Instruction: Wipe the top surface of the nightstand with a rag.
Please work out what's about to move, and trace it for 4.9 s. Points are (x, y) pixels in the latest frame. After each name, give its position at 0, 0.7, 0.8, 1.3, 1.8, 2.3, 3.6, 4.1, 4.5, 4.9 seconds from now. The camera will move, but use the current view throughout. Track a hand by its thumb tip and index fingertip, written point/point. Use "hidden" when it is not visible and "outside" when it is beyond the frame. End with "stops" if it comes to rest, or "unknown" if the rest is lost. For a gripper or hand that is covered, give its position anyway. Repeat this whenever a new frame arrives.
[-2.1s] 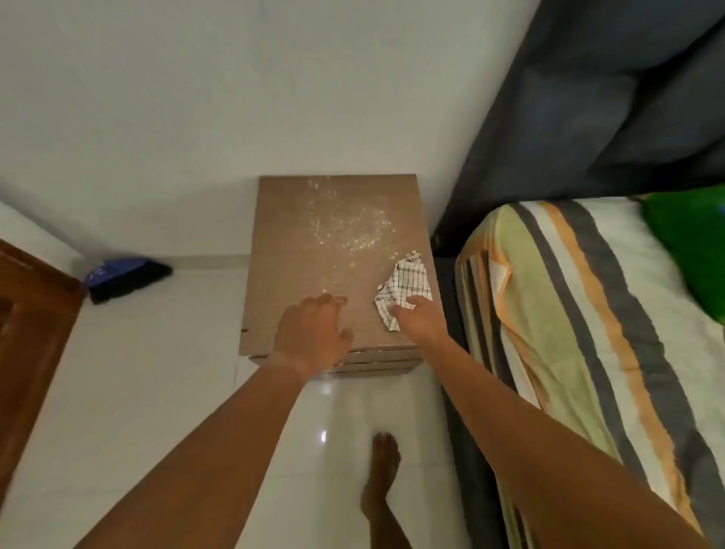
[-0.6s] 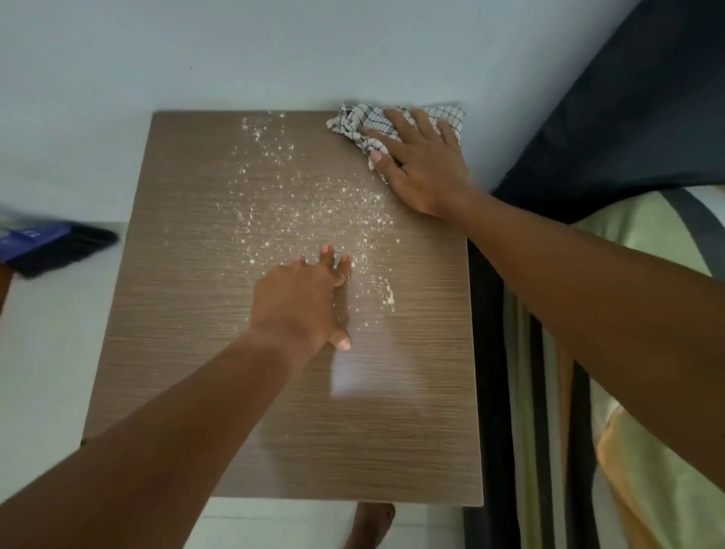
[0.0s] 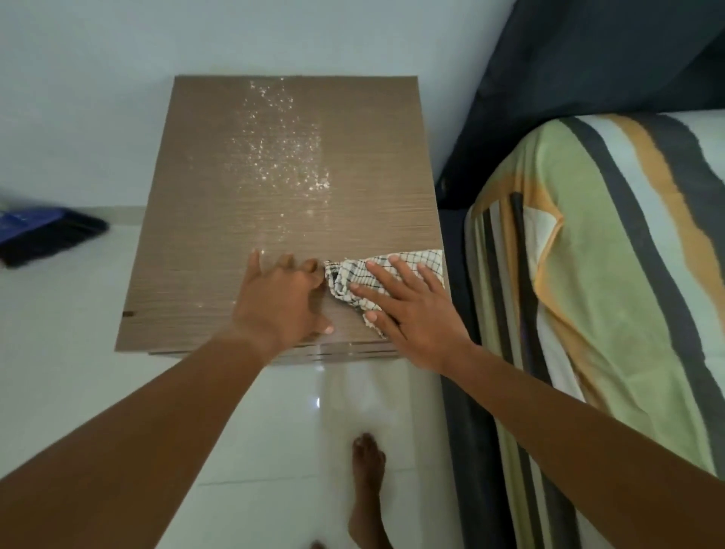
checkered rag: (379, 280) (389, 369) (386, 336) (358, 140) (305, 83) (289, 121) (304, 205) (303, 44) (231, 81) (225, 98)
left hand: (338, 328)/(329, 266) (329, 352)/(321, 283) (327, 351)/(324, 283) (292, 229)/(286, 178) (279, 222)/(269, 150) (282, 223)/(271, 157) (246, 297)/(248, 261) (220, 208)/(213, 160) (220, 202)/(215, 149) (220, 201)/(216, 145)
right hand: (371, 310)/(356, 284) (408, 369)/(392, 351) (403, 326)/(385, 327) (361, 111)/(352, 130) (310, 94)/(315, 76) (296, 135)/(292, 114) (312, 185)/(297, 194) (316, 48)/(317, 45) (240, 86)/(243, 80) (235, 103)/(232, 88)

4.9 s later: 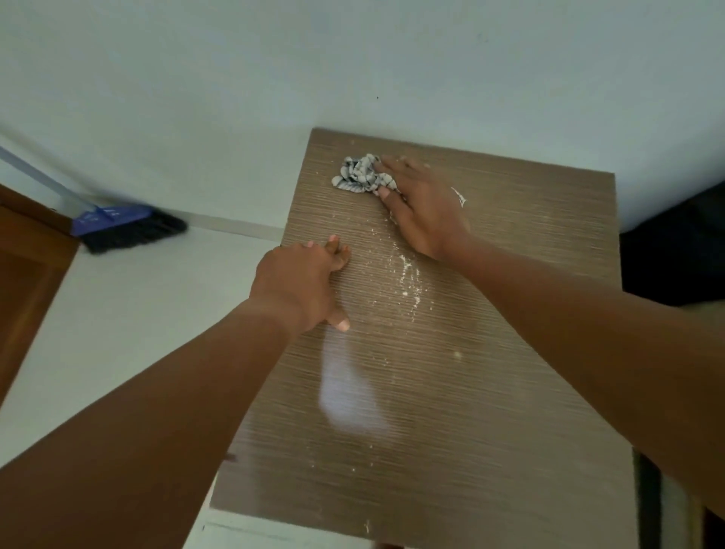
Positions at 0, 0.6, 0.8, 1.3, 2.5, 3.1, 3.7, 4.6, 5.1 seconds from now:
checkered rag: (372, 177) (342, 498) outside (355, 516) (302, 143) (264, 416) outside (281, 522) (310, 247)
left hand: (352, 327)/(353, 241) (287, 529)/(299, 424) (276, 535)/(297, 426) (273, 543)/(280, 457) (316, 309)/(303, 230) (243, 503)/(228, 425) (224, 517)/(222, 452) (225, 495)/(228, 434) (256, 423)/(248, 366)
right hand: (385, 189)/(380, 162) (358, 532)/(344, 480) outside (368, 496)/(347, 502) (314, 143)/(306, 145) (277, 445)/(270, 400) outside (323, 527)/(288, 496) (322, 277)/(329, 237)

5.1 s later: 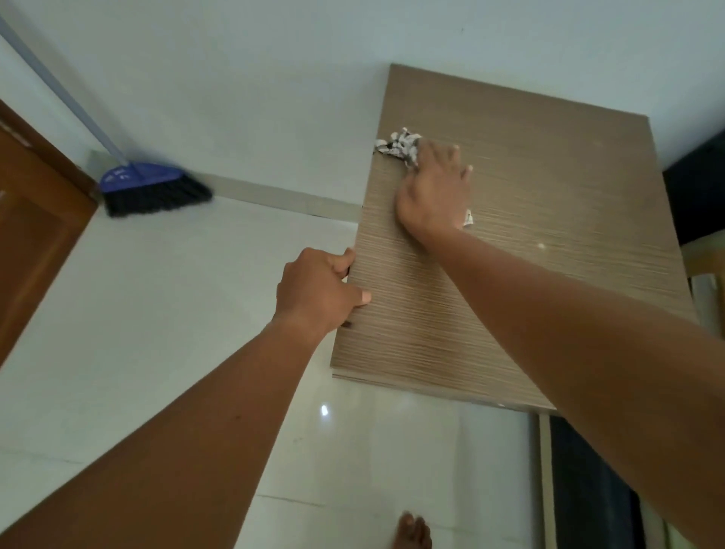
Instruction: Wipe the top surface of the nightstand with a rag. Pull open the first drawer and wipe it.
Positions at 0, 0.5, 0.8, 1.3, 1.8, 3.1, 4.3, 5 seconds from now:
checkered rag: (406, 149) (377, 245) (522, 264) (604, 328) (362, 330) (449, 395) (580, 453) (662, 455)
wooden drawer: (467, 386) (467, 386) (467, 386) (467, 386) (467, 386) (478, 395) (471, 437) (467, 449)
left hand: (370, 295)/(352, 251) (374, 293)/(346, 250) (481, 375)/(442, 297) (486, 382)/(445, 301) (349, 358)/(347, 320) (431, 419)/(444, 400) (447, 452)/(448, 433) (445, 454)/(446, 436)
right hand: (418, 176)/(421, 143) (398, 264)/(375, 231) (545, 288)/(529, 251) (603, 366)/(626, 330) (378, 361)/(370, 314) (454, 410)/(458, 381) (567, 462)/(578, 442) (639, 468)/(680, 459)

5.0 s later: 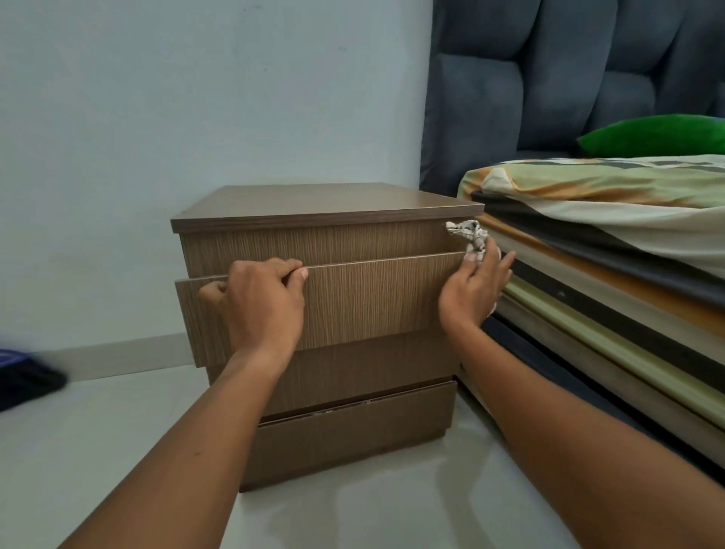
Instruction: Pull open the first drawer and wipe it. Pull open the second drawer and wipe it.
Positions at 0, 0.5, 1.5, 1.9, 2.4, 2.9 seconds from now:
checkered rag: (472, 238) (368, 273) (250, 339) (335, 276) (466, 251) (452, 315)
wooden drawer: (346, 304) (329, 304) (333, 302) (336, 296) stops
left hand: (300, 261)/(299, 258) (254, 266)/(252, 257) (190, 271)/(192, 272) (279, 292)/(250, 254) (342, 354)/(332, 301) (308, 357)/(310, 349)
right hand: (474, 257)/(486, 238) (332, 255)/(334, 264) (258, 366)/(204, 344) (347, 311)/(339, 268) (461, 283)/(464, 258) (454, 319)/(445, 318)

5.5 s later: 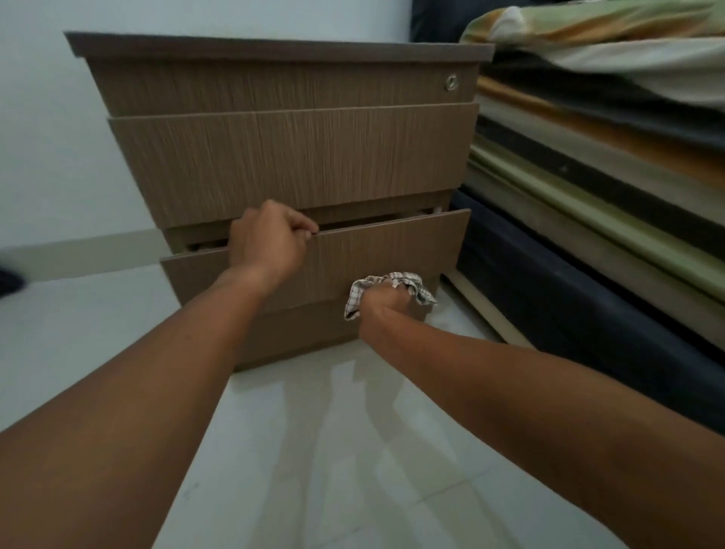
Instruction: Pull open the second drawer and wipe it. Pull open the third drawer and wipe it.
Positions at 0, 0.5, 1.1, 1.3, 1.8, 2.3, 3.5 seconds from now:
checkered rag: (389, 288) (420, 218) (232, 262) (252, 302) (345, 297) (354, 300) (278, 318)
wooden drawer: (328, 264) (318, 270) (310, 266) (314, 265) (323, 264) (323, 263) (321, 258)
wooden drawer: (317, 332) (317, 332) (317, 332) (317, 332) (317, 332) (317, 332) (347, 329)
left hand: (307, 224)/(316, 223) (199, 238)/(198, 240) (154, 225)/(171, 259) (197, 246)/(193, 256) (213, 261)/(184, 270) (277, 289)/(272, 230) (251, 345)/(257, 346)
right hand: (380, 290)/(384, 292) (400, 229)/(417, 207) (227, 302)/(189, 280) (277, 328)/(236, 319) (379, 307)/(354, 299) (363, 298)/(355, 261) (290, 328)/(276, 307)

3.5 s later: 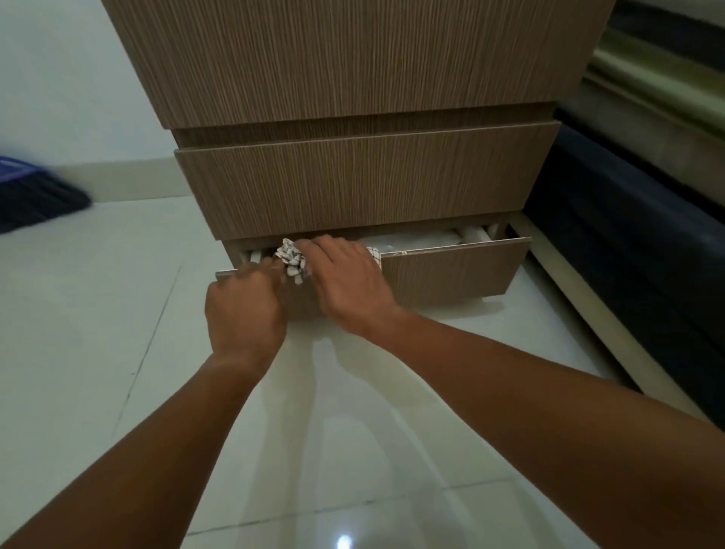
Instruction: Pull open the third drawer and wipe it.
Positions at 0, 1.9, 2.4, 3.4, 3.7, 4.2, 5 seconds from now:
checkered rag: (306, 258) (544, 244) (356, 256) (326, 307) (373, 304) (364, 301) (252, 332)
wooden drawer: (385, 281) (368, 285) (354, 284) (356, 288) (361, 286) (361, 287) (345, 283)
left hand: (271, 284)/(279, 287) (337, 254)/(336, 264) (275, 278)/(275, 282) (255, 273)/(257, 287) (243, 282)/(245, 280) (259, 266)/(251, 284) (241, 235)/(251, 270)
right hand: (317, 271)/(305, 245) (526, 262)/(540, 256) (359, 267)/(349, 247) (344, 329)/(324, 325) (385, 329)/(369, 324) (422, 315)/(376, 300) (302, 336)/(262, 326)

